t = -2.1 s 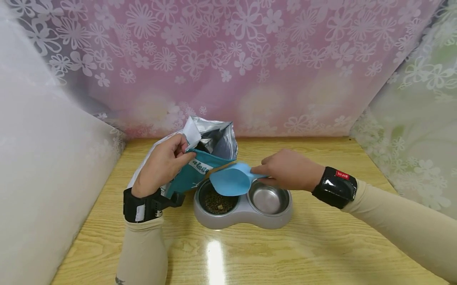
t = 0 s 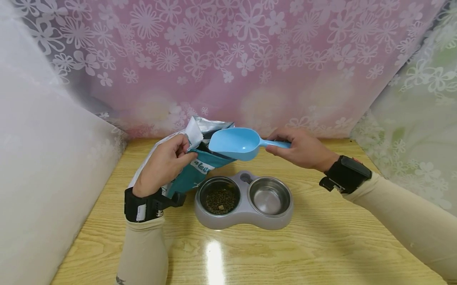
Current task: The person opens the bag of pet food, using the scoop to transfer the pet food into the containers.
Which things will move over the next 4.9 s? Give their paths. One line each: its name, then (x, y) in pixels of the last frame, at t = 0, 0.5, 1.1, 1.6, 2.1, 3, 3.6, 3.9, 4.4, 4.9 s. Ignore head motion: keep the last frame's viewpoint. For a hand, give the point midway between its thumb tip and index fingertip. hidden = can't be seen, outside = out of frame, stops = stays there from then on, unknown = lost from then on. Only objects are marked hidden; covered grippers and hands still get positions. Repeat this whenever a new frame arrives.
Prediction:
blue plastic scoop: (242, 144) (237, 144) (225, 144) (219, 145) (212, 145) (213, 148) (215, 149) (216, 150) stops
right hand: (270, 148) (263, 145) (249, 144) (236, 149) (226, 152) (228, 159) (225, 160) (224, 158) (226, 157) (229, 159)

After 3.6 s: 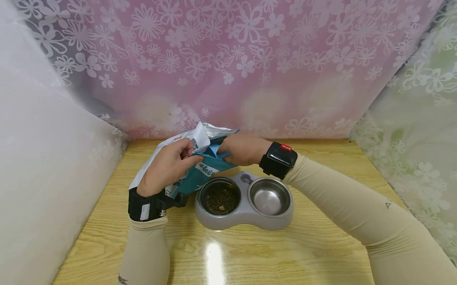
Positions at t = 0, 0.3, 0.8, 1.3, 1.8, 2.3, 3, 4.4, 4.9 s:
right hand: (225, 161) (224, 158) (226, 158) (229, 159) (231, 159) (233, 160) (236, 154) (229, 158) (225, 160)

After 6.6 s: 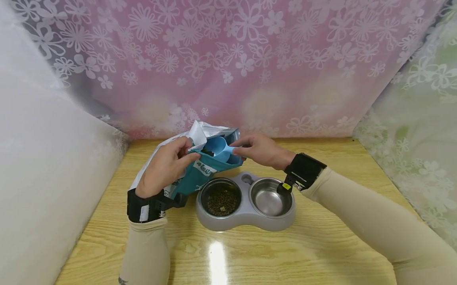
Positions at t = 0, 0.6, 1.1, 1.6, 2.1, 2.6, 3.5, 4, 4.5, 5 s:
blue plastic scoop: (222, 149) (231, 149) (233, 150) (238, 150) (244, 151) (246, 151) (251, 152) (256, 153) (262, 151) (276, 158)
right hand: (235, 150) (251, 150) (257, 151) (265, 149) (273, 151) (277, 154) (280, 158) (286, 160) (290, 159) (307, 162)

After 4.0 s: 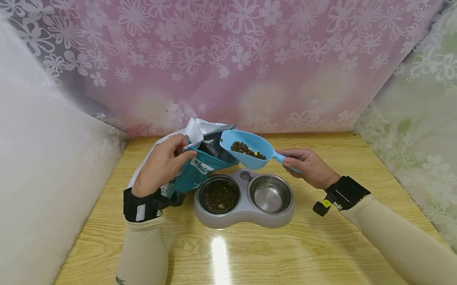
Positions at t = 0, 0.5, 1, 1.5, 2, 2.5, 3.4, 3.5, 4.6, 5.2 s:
blue plastic scoop: (253, 150) (259, 148) (274, 155) (288, 168) (288, 177) (287, 178) (287, 178) (287, 178) (285, 172) (287, 151)
right hand: (284, 157) (288, 156) (306, 159) (318, 169) (317, 177) (313, 178) (310, 180) (310, 180) (312, 180) (311, 158)

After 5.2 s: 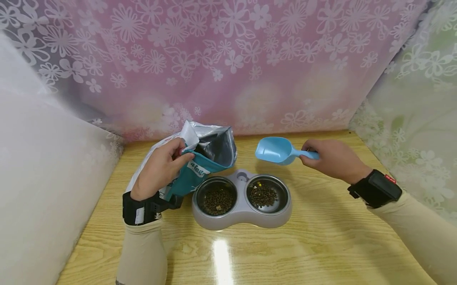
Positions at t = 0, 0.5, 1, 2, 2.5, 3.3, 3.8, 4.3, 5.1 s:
blue plastic scoop: (281, 151) (263, 151) (256, 155) (254, 161) (255, 162) stops
left hand: (190, 156) (190, 156) (190, 156) (189, 156) (188, 156) (189, 156) (190, 157) (195, 161) (197, 165)
right hand: (305, 157) (281, 155) (273, 159) (270, 167) (268, 172) (267, 174) (262, 150) (236, 133) (230, 132)

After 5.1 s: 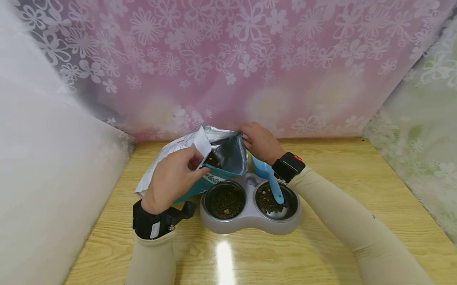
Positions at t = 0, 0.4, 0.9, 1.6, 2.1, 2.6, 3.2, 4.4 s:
teal pet food bag: (203, 170) (202, 171) (198, 165) (184, 160) (177, 155) (183, 158) (183, 160) (181, 165)
left hand: (209, 168) (207, 168) (195, 162) (166, 146) (145, 138) (161, 139) stops
right hand: (241, 135) (240, 135) (237, 131) (224, 117) (218, 107) (216, 110) (206, 115) (175, 133)

